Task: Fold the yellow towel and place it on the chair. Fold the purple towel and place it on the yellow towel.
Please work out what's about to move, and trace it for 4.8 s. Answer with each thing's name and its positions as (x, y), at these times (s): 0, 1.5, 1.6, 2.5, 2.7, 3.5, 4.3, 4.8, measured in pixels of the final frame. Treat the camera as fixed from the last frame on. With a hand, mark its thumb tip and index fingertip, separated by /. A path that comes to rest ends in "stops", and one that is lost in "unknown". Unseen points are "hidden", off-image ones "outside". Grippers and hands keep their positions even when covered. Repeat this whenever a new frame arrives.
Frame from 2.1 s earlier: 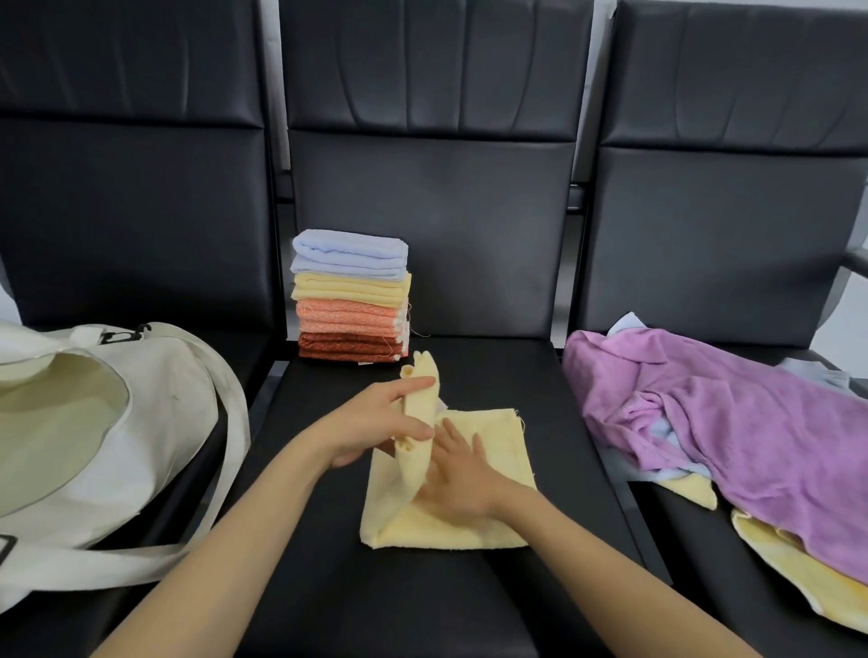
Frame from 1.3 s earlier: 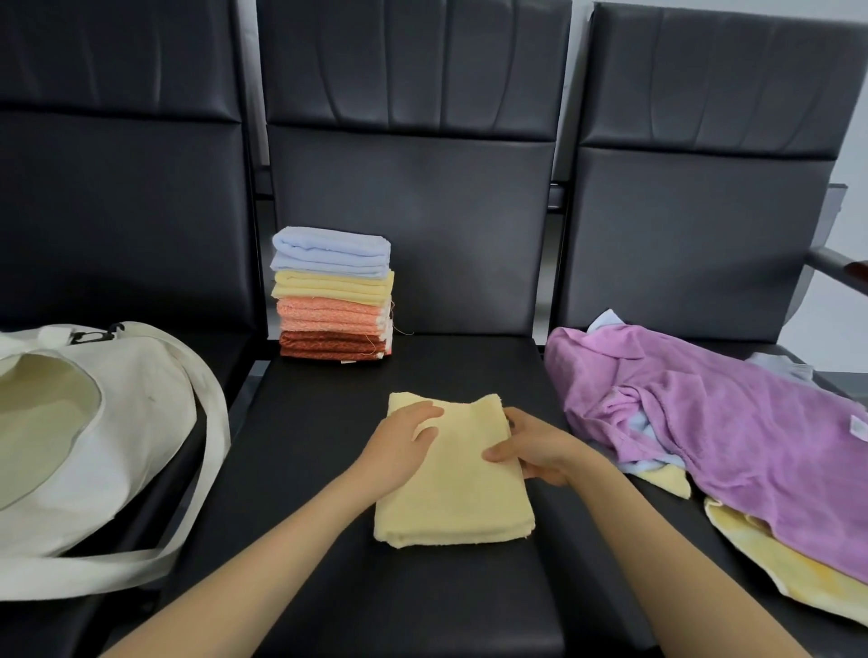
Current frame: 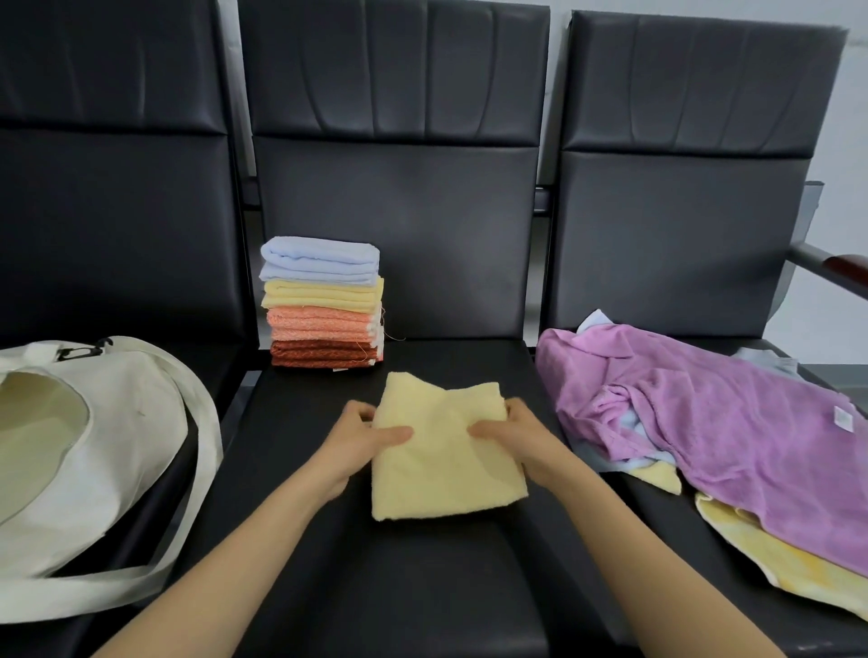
pale yellow towel: (446, 449) (451, 368) (450, 343) stops
purple towel: (712, 425) (712, 425) (712, 425) (712, 425) (712, 425) (726, 424) (653, 417) (620, 361)
left hand: (412, 430)/(386, 411) (415, 356)/(394, 344) (420, 336)/(406, 323) (429, 362)/(422, 350) (441, 357)/(438, 336) (618, 432)/(613, 407) (656, 404)/(652, 410) (662, 285)/(682, 291)
right hand: (470, 429)/(486, 407) (491, 360)/(504, 347) (490, 339)/(499, 327) (490, 369)/(474, 345) (502, 355)/(498, 324) (674, 448)/(708, 443) (725, 363)/(724, 363) (620, 370)/(605, 378)

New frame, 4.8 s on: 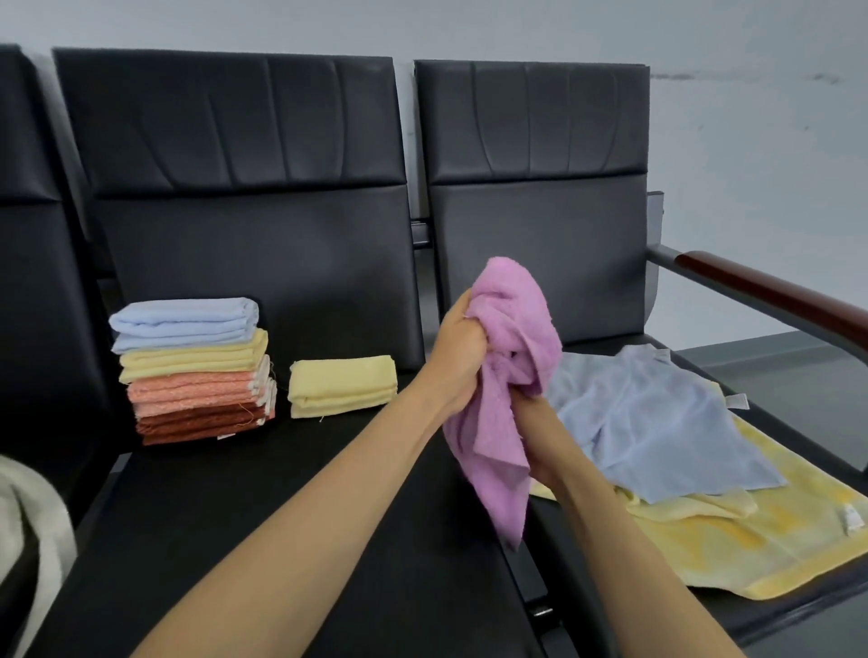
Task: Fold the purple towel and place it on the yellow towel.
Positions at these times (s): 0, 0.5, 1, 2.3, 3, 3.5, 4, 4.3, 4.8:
purple towel: (505, 380) (291, 546) (302, 531) (290, 519) (296, 521) (305, 532) (301, 536) (306, 545) (289, 553)
left hand: (503, 308)/(516, 312) (348, 430)/(345, 399) (317, 578)/(302, 547) (288, 473)/(299, 465) (274, 526)/(238, 532) (295, 523)/(298, 485) (279, 498)/(298, 471) (298, 546)/(311, 488) (275, 528)/(292, 497)
right hand: (490, 393)/(477, 403) (383, 454)/(369, 451) (348, 512)/(359, 474) (368, 481)/(349, 475) (342, 470)/(329, 473) (366, 480)/(359, 495) (357, 543)/(352, 498) (387, 481)/(382, 480) (357, 570)/(344, 522)

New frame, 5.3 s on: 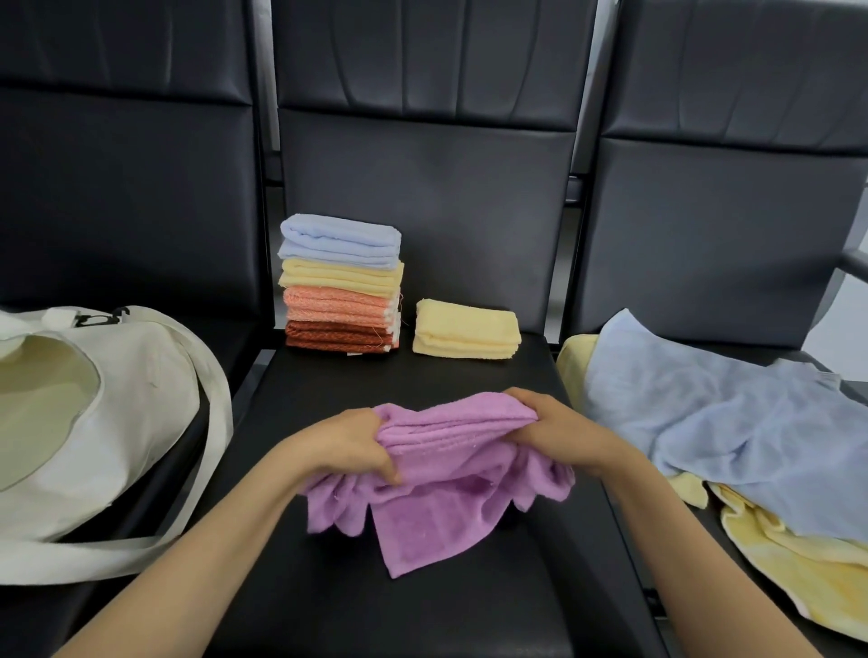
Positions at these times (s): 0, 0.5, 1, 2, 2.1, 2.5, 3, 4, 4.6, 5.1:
purple towel: (442, 468) (442, 482) (468, 459) (441, 438) (443, 460) (441, 488) stops
left hand: (399, 481)/(405, 460) (411, 450)/(422, 410) (402, 422)/(412, 397) (345, 477)/(363, 464) (349, 501)/(368, 484) (385, 447)/(363, 466) (373, 453)/(370, 448) (338, 403)/(346, 396) (330, 417)/(326, 397) (321, 399)/(311, 405)
right hand: (498, 427)/(484, 415) (499, 484)/(484, 442) (525, 429)/(520, 397) (542, 479)/(517, 445) (532, 531)/(515, 481) (486, 459)/(500, 446) (507, 454)/(508, 446) (557, 406)/(555, 404) (542, 424)/(538, 404) (555, 437)/(568, 432)

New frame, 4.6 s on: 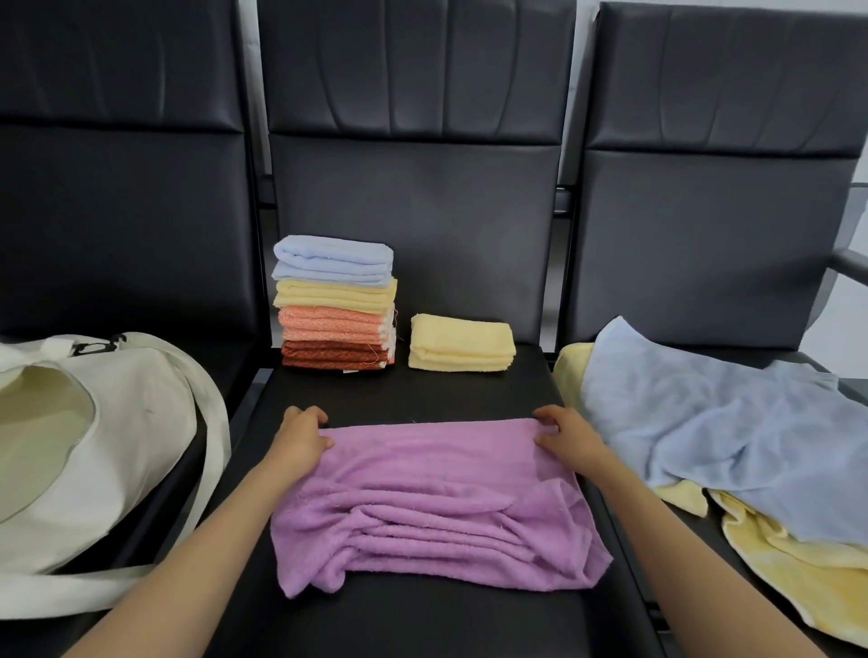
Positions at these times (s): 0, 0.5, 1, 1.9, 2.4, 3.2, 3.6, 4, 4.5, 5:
purple towel: (439, 505) (439, 506) (453, 424) (441, 363) (439, 418) (436, 504) (436, 506) (414, 495) (428, 495) (463, 504)
left hand: (327, 436)/(323, 416) (316, 419)/(307, 425) (288, 323)/(291, 314) (267, 191)/(274, 221) (275, 344)/(275, 360) (303, 423)/(300, 432) (320, 451)/(297, 468) (312, 442)/(290, 429) (418, 444)/(430, 392) (518, 477)/(512, 432)
right hand: (539, 435)/(535, 415) (551, 449)/(563, 444) (629, 331)/(663, 347) (641, 222)/(644, 239) (602, 357)/(590, 363) (555, 425)/(561, 441) (552, 445)/(562, 442) (459, 525)/(449, 469) (396, 524)/(397, 464) (520, 449)/(512, 475)

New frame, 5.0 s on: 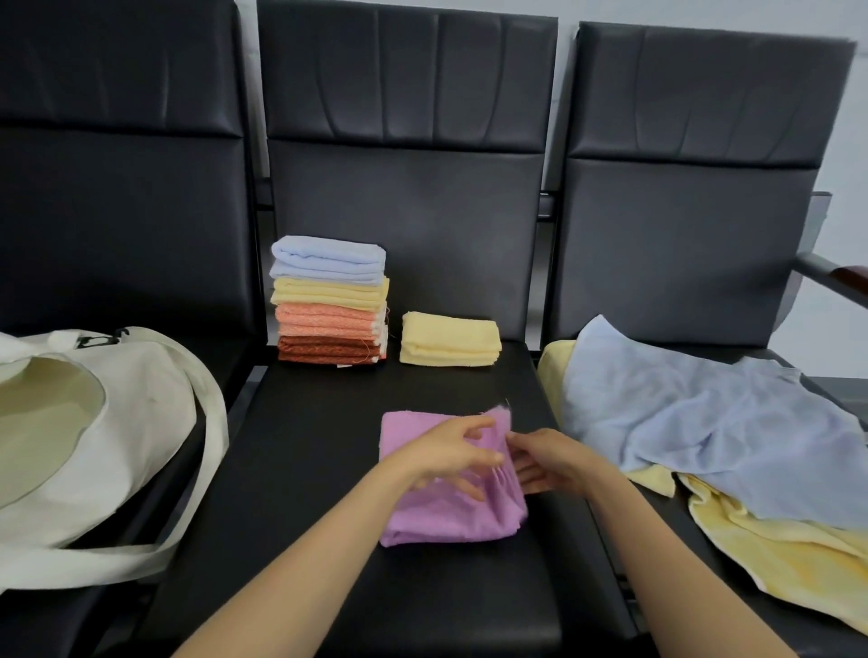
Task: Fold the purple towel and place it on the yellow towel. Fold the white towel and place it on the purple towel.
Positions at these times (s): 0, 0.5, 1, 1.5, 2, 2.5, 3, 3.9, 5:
purple towel: (450, 486) (450, 474) (446, 467) (429, 421) (427, 443) (429, 431) (434, 423) (448, 314) (473, 314)
left hand: (500, 458)/(496, 418) (401, 469)/(388, 430) (418, 438)/(421, 429) (395, 371)/(392, 366) (379, 457)/(390, 396) (383, 439)/(386, 408) (394, 400)/(386, 401) (416, 320)/(426, 316) (544, 403)/(543, 377)
right hand: (504, 435)/(496, 460) (494, 464)/(485, 442) (476, 454)/(499, 442) (474, 387)/(466, 391) (460, 462)/(452, 402) (470, 432)/(465, 405) (481, 395)/(480, 404) (487, 316)/(486, 316) (625, 377)/(638, 361)

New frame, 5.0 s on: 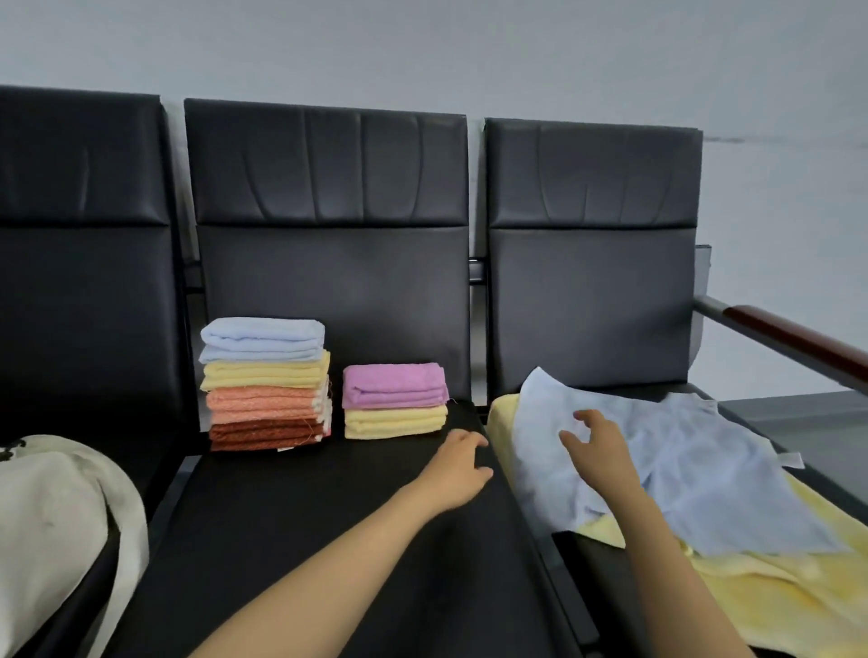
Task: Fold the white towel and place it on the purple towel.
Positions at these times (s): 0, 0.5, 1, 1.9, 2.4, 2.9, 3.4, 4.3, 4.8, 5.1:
bluish-white towel: (665, 468) (665, 468) (648, 465) (604, 445) (592, 461) (392, 439) (390, 503) (397, 499) (397, 477) (417, 481)
left hand: (491, 467)/(488, 439) (590, 513)/(570, 487) (602, 488)/(576, 443) (606, 439)/(614, 434) (567, 424)/(577, 420) (390, 404)/(394, 397) (405, 530)/(411, 502) (375, 494)/(366, 508) (414, 516)/(407, 497) (333, 469)/(345, 475)
right hand: (563, 432)/(574, 413) (633, 512)/(613, 475) (634, 451)/(620, 448) (632, 443)/(631, 402) (622, 454)/(623, 459) (451, 410)/(423, 415) (440, 500)/(426, 455) (401, 515)/(397, 492) (422, 442)/(396, 447) (506, 410)/(507, 424)

